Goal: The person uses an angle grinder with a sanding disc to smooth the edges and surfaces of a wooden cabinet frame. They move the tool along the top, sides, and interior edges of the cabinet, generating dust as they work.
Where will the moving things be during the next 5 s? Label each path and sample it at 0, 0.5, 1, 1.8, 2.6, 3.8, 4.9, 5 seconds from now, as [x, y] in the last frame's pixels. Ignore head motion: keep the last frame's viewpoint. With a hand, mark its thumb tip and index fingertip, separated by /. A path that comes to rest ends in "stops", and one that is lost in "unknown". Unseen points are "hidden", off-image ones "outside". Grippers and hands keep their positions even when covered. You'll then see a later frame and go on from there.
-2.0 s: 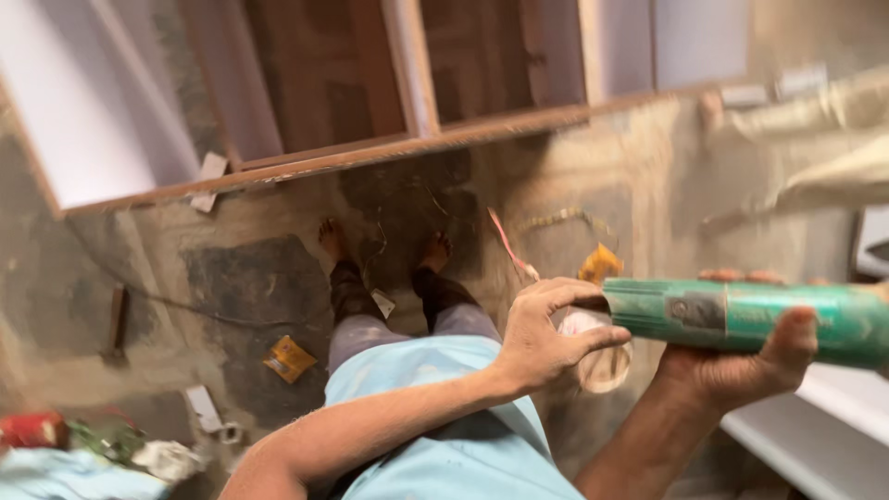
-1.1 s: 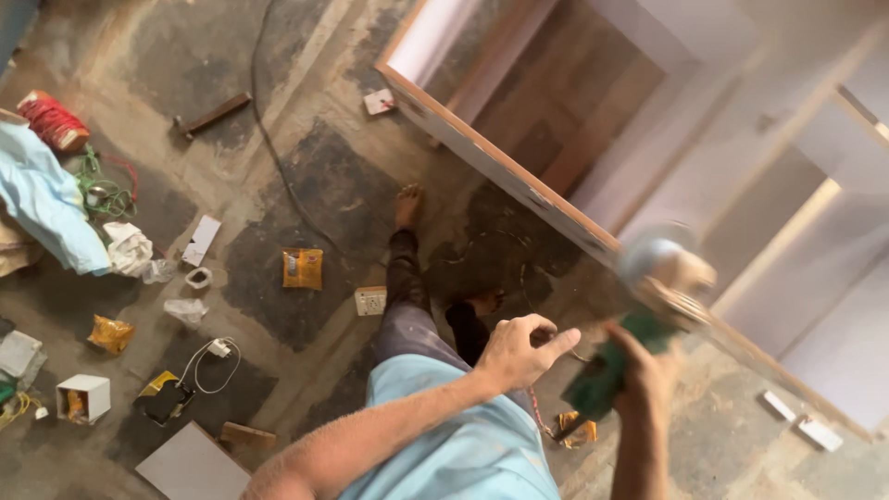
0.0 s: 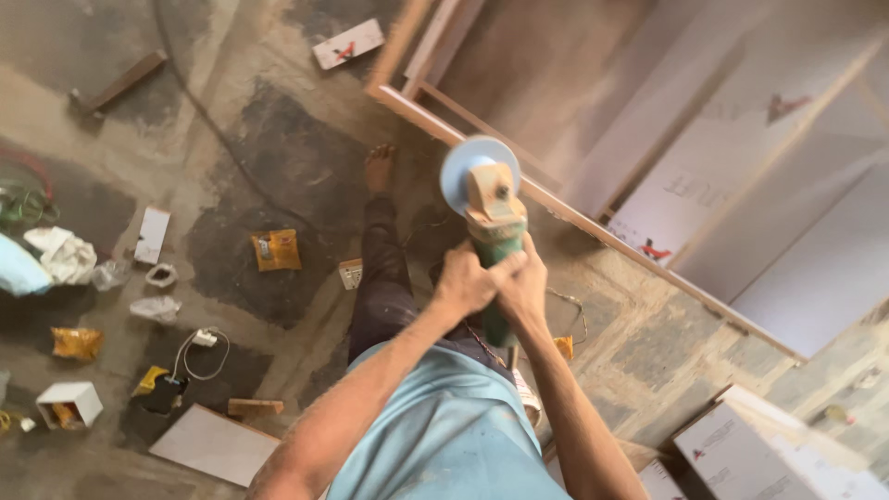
green angle grinder with blue sanding disc: [497, 239] [660, 349] [568, 281] outside [457, 94] [638, 309] [753, 237] [786, 188]
left hand: [520, 257]/[504, 241] [683, 376]/[641, 365] [600, 304]/[572, 275] outside [492, 94]/[483, 104] [666, 325]/[644, 307] [783, 259]/[746, 244] [813, 212]/[774, 207]
right hand: [489, 250]/[502, 228] [642, 359]/[638, 351] [559, 299]/[569, 270] outside [460, 123]/[461, 99] [633, 321]/[644, 296] [749, 246]/[754, 229] [784, 201]/[784, 183]

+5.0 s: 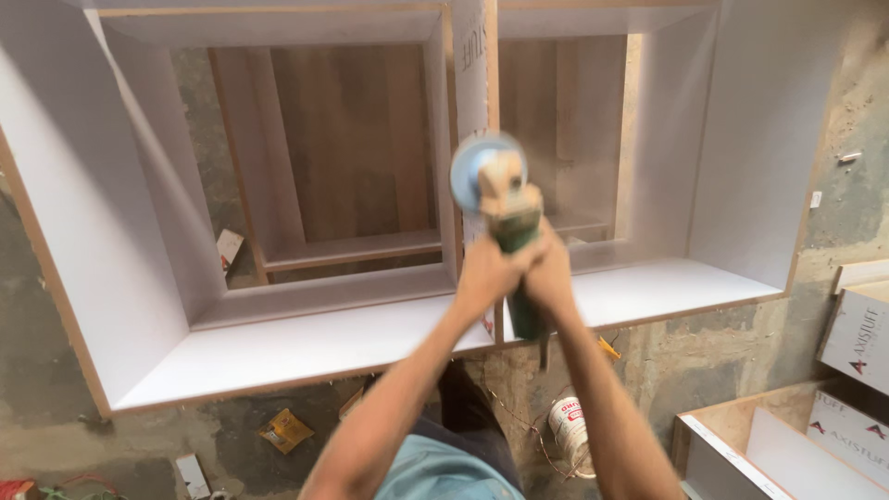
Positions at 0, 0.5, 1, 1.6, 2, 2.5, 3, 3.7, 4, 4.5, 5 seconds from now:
green angle grinder with blue sanding disc: [514, 229] [513, 1] [514, 234] [515, 394] [528, 467] [516, 373] [529, 81] [514, 296] [517, 376] [516, 418] [524, 457]
left hand: [539, 249]/[525, 245] [545, 26]/[508, 52] [545, 250]/[513, 255] [542, 414]/[520, 391] [551, 493]/[523, 463] [542, 392]/[516, 369] [549, 41]/[515, 60] [543, 314]/[524, 301] [544, 390]/[525, 373] [544, 438]/[525, 416] [550, 482]/[528, 454]
right hand: [520, 243]/[515, 220] [508, 47]/[512, 37] [509, 259]/[508, 227] [506, 411]/[514, 384] [520, 479]/[526, 451] [519, 384]/[521, 355] [517, 63]/[517, 58] [508, 316]/[515, 293] [516, 385]/[518, 356] [516, 431]/[522, 410] [524, 469]/[527, 444]

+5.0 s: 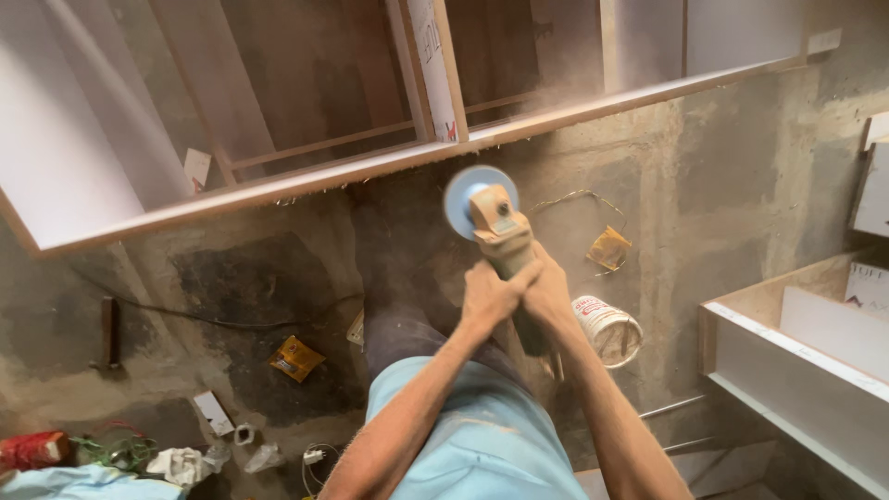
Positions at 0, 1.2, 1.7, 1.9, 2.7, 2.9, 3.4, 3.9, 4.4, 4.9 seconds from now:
green angle grinder with blue sanding disc: [508, 253] [282, 264] [587, 206] [622, 206] [645, 177] [745, 147] [875, 137] [635, 175] [661, 164] [854, 121]
left hand: [538, 264]/[515, 255] [311, 266]/[312, 260] [621, 215]/[587, 219] [653, 218]/[615, 218] [680, 179]/[646, 182] [793, 146]/[748, 154] outside/[847, 161] [673, 172]/[639, 188] [691, 160]/[650, 153] outside/[855, 122]
right hand: [510, 264]/[512, 243] [284, 287]/[294, 249] [590, 223]/[586, 204] [619, 224]/[615, 200] [652, 188]/[653, 171] [752, 161]/[749, 149] [863, 154]/[859, 134] [648, 196]/[638, 163] [669, 177]/[666, 153] [858, 135]/[855, 124]

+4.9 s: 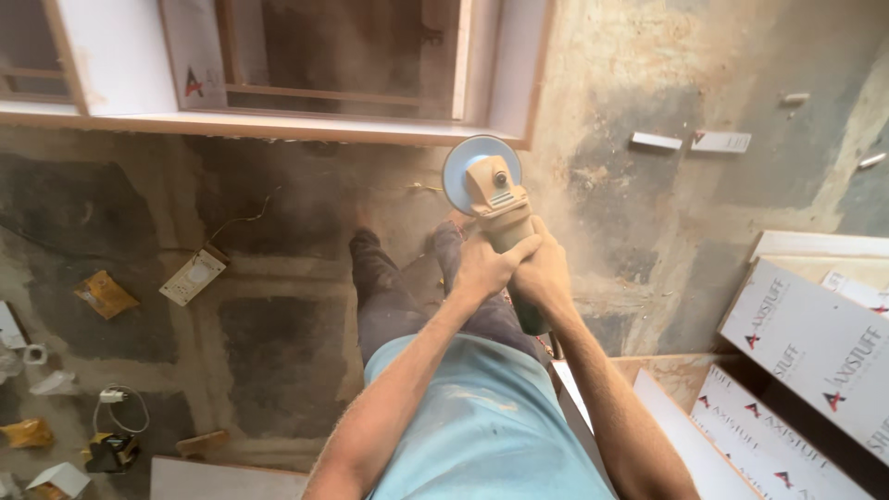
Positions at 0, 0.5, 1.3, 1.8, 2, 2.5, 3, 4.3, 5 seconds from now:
green angle grinder with blue sanding disc: [508, 228] [529, 247] [765, 176] outside outside outside [641, 89] [585, 91] [636, 48]
left hand: [535, 242]/[522, 229] [560, 262]/[527, 276] [808, 206]/[749, 201] outside outside outside [664, 55]/[635, 68] [604, 65]/[586, 66] [662, 4]/[647, 14]
right hand: [503, 244]/[516, 231] [535, 262]/[538, 241] [752, 203]/[764, 169] outside outside outside [665, 86]/[632, 74] [608, 73]/[568, 66] [670, 40]/[629, 23]

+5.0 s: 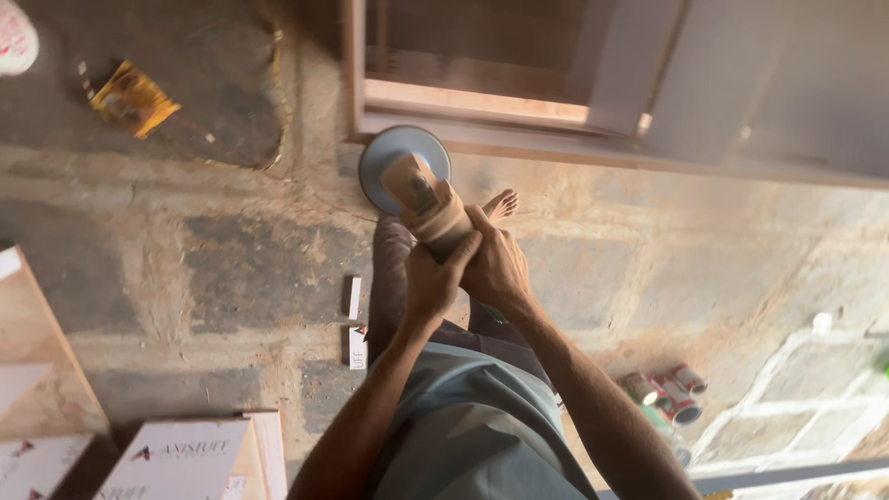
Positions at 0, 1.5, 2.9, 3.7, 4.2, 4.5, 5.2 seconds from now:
green angle grinder with blue sanding disc: [440, 226] [661, 239] [812, 277] outside outside outside [774, 109]
left hand: [476, 237]/[466, 231] [707, 263]/[672, 252] [840, 304]/[775, 291] outside outside outside [816, 129]/[761, 127]
right hand: [447, 253]/[460, 217] [647, 264]/[655, 233] [797, 287]/[802, 271] outside outside outside [759, 113]/[760, 114]

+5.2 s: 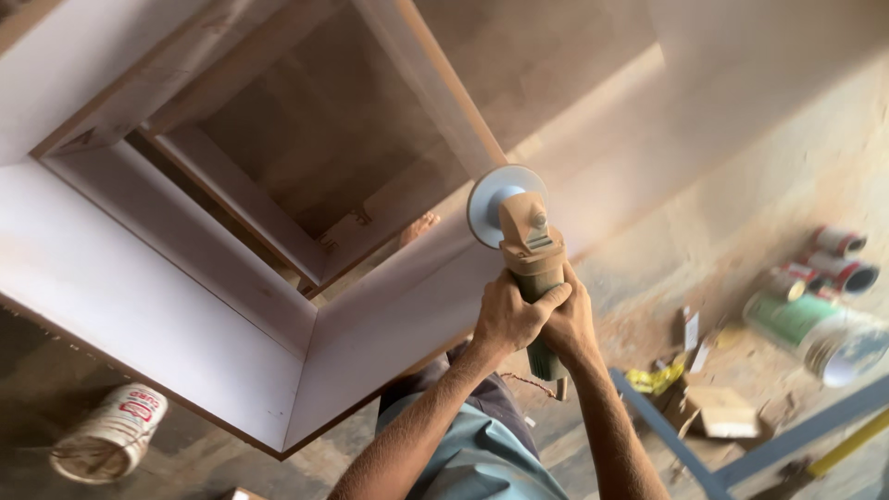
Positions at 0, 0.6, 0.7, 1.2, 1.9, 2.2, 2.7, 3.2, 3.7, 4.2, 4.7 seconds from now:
green angle grinder with blue sanding disc: [535, 267] [576, 342] [579, 350] [566, 343] [626, 406] [623, 390] [510, 215] outside [499, 192] [577, 357] [623, 361]
left hand: [566, 290]/[542, 275] [602, 367]/[578, 343] [605, 381]/[576, 359] [592, 375]/[563, 353] [503, 215]/[522, 170] [503, 277]/[514, 253] [543, 235]/[519, 217] outside [531, 207]/[515, 205] [605, 386]/[573, 358] [657, 385]/[629, 361]
right hand: [518, 290]/[534, 263] [559, 358]/[575, 332] [564, 368]/[578, 346] [554, 362]/[569, 340] [592, 414]/[611, 399] [590, 397]/[614, 380] [494, 238]/[513, 207] outside [485, 212]/[508, 169] [564, 372]/[578, 346] [624, 382]/[631, 344]

